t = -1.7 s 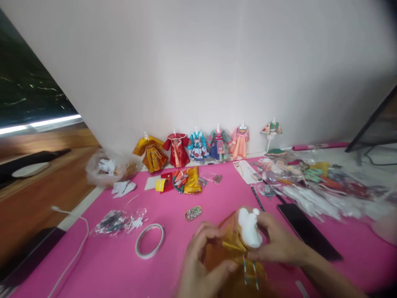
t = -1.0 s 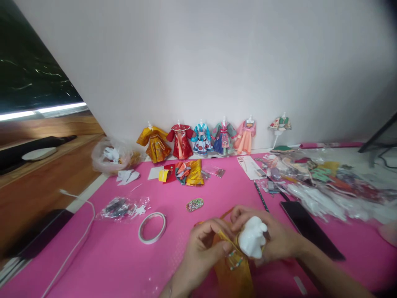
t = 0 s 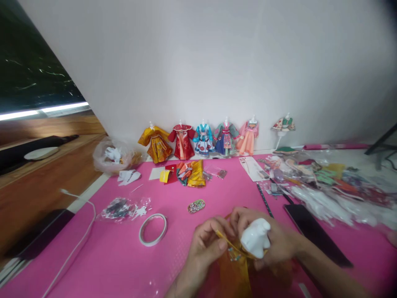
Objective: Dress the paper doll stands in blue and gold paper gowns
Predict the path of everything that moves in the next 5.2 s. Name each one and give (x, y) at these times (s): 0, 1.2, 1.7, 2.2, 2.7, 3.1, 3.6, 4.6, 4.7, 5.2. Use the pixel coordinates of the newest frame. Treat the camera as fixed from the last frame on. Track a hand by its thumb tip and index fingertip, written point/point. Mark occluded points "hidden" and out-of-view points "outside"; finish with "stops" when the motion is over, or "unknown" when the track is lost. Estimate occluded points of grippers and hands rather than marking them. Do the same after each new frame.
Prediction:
white doll torso stand: (255, 238) (254, 232) (255, 234) (251, 232) (247, 232) (245, 232) (246, 237) (250, 240) stops
left hand: (228, 242)/(225, 244) (229, 230)/(225, 233) (235, 226)/(230, 229) (242, 224)/(237, 224) (242, 227)/(235, 224) (227, 225)/(223, 229) (223, 231)/(219, 236) (223, 240)/(224, 243) (223, 240)/(223, 242) (225, 237)/(227, 241)
right hand: (257, 286)/(244, 245) (259, 280)/(240, 234) (259, 283)/(245, 242) (252, 267)/(247, 236) (250, 258)/(244, 234) (248, 257)/(238, 227) (248, 257)/(244, 243) (246, 261)/(243, 244) (247, 260)/(245, 244) (248, 272)/(242, 239)

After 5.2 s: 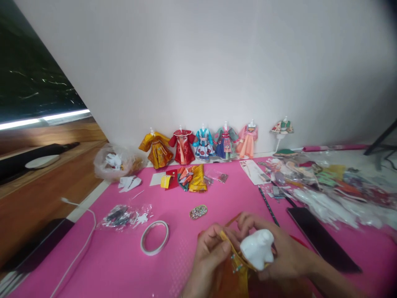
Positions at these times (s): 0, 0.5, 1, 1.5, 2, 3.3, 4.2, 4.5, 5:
white doll torso stand: (257, 249) (258, 243) (258, 249) (258, 247) (255, 243) (227, 204) (230, 208) (235, 208) (234, 206)
gold doll skirt: (238, 278) (240, 276) (241, 279) (241, 280) (242, 279) (239, 258) (239, 260) (243, 260) (242, 257)
left hand: (229, 244)/(232, 248) (233, 243)/(233, 247) (246, 242)/(238, 242) (246, 239)/(235, 237) (249, 238)/(244, 240) (229, 222)/(223, 210) (231, 225)/(220, 190) (239, 228)/(232, 198) (241, 226)/(234, 202)
right hand: (254, 280)/(247, 245) (251, 267)/(250, 246) (254, 279)/(251, 252) (256, 278)/(253, 240) (255, 279)/(243, 234) (233, 223)/(226, 216) (242, 223)/(237, 225) (245, 222)/(246, 229) (244, 216)/(243, 226)

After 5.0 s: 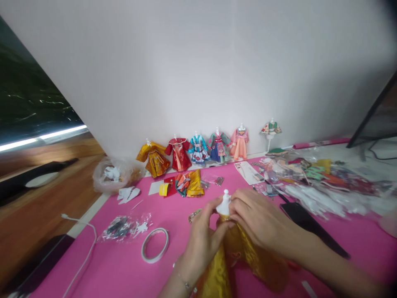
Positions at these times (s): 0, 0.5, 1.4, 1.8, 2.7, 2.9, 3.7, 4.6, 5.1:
white doll torso stand: (224, 205) (222, 207) (222, 210) (223, 211) (177, 221) (168, 223) (211, 211) stops
gold doll skirt: (233, 250) (231, 250) (230, 252) (232, 254) (200, 255) (195, 255) (223, 254) (219, 250) (219, 250)
gold ribbon sash: hidden hidden hidden hidden (220, 230) (218, 232) (255, 217) (252, 275) (220, 239)
left hand: (231, 223)/(224, 202) (228, 222)/(222, 204) (218, 216)/(219, 210) (215, 217)/(217, 211) unknown
right hand: (233, 213)/(233, 222) (234, 211)/(232, 213) (236, 214)/(233, 220) (231, 220)/(231, 213) (229, 220)/(225, 220) (226, 226)/(224, 227) (257, 213)/(264, 218) (258, 261)/(259, 267) (233, 235)/(237, 240)

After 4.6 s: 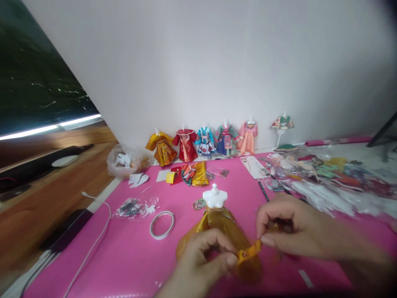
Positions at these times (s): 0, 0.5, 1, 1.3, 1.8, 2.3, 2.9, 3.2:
gold ribbon sash: (249, 252) (221, 221) (217, 212) (215, 208) (213, 199) (213, 200) (213, 202) (214, 206)
left hand: (238, 256)/(236, 259) (206, 220)/(204, 228) (205, 209)/(203, 215) (205, 204)/(203, 210) (207, 196)/(204, 201) (205, 198)/(202, 203) (205, 199)/(203, 203) (206, 202)/(205, 205)
right hand: (256, 240)/(257, 246) (234, 219)/(238, 224) (229, 211)/(232, 214) (227, 203)/(227, 205) (222, 192)/(219, 193) (228, 195)/(225, 195) (220, 193)/(218, 193) (216, 196)/(214, 196)

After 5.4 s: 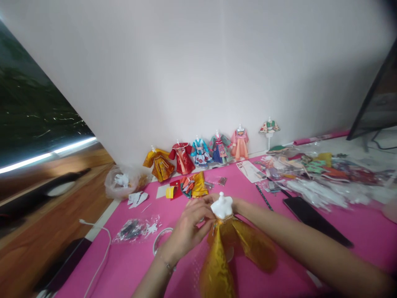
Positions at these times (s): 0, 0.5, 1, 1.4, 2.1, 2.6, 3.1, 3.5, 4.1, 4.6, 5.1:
white doll torso stand: (222, 208) (218, 208) (218, 208) (218, 208) (218, 208) (218, 208) (218, 208) (217, 208) (214, 208) (217, 208) (219, 210)
gold ribbon sash: (223, 221) (231, 199) (237, 202) (240, 213) (238, 229) (236, 223) (221, 221) (220, 221) (220, 220) (222, 220) (220, 223)
left hand: (214, 219)/(217, 224) (211, 223)/(213, 227) (209, 221)/(209, 226) (208, 221)/(208, 227) (211, 238)/(210, 240) (206, 235)/(208, 242) (209, 221)/(202, 223) (208, 216)/(200, 219) (209, 212)/(200, 213) (211, 210)/(205, 210) (216, 212)/(209, 211)

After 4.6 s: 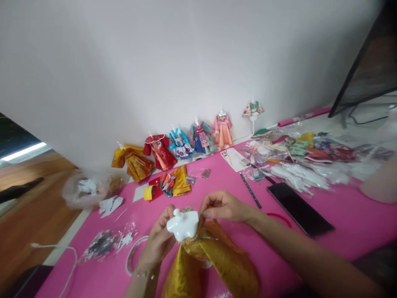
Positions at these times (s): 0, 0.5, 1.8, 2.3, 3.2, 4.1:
white doll torso stand: (183, 225) (185, 227) (183, 236) (185, 235) (173, 241) (168, 252)
gold doll skirt: (203, 259) (199, 266) (191, 274) (191, 275) outside outside
gold ribbon sash: (193, 237) (191, 241) (191, 247) (192, 247) (186, 250) (182, 258)
left hand: (178, 227)/(173, 225) (185, 228)/(179, 224) (199, 215)/(199, 219) (200, 226)/(201, 226) (160, 262)/(158, 240) (180, 260)/(165, 240)
right hand: (203, 217)/(202, 215) (190, 224)/(192, 217) (182, 234)/(184, 235) (184, 234)/(193, 234) (192, 238)/(196, 243) (194, 258)/(191, 263)

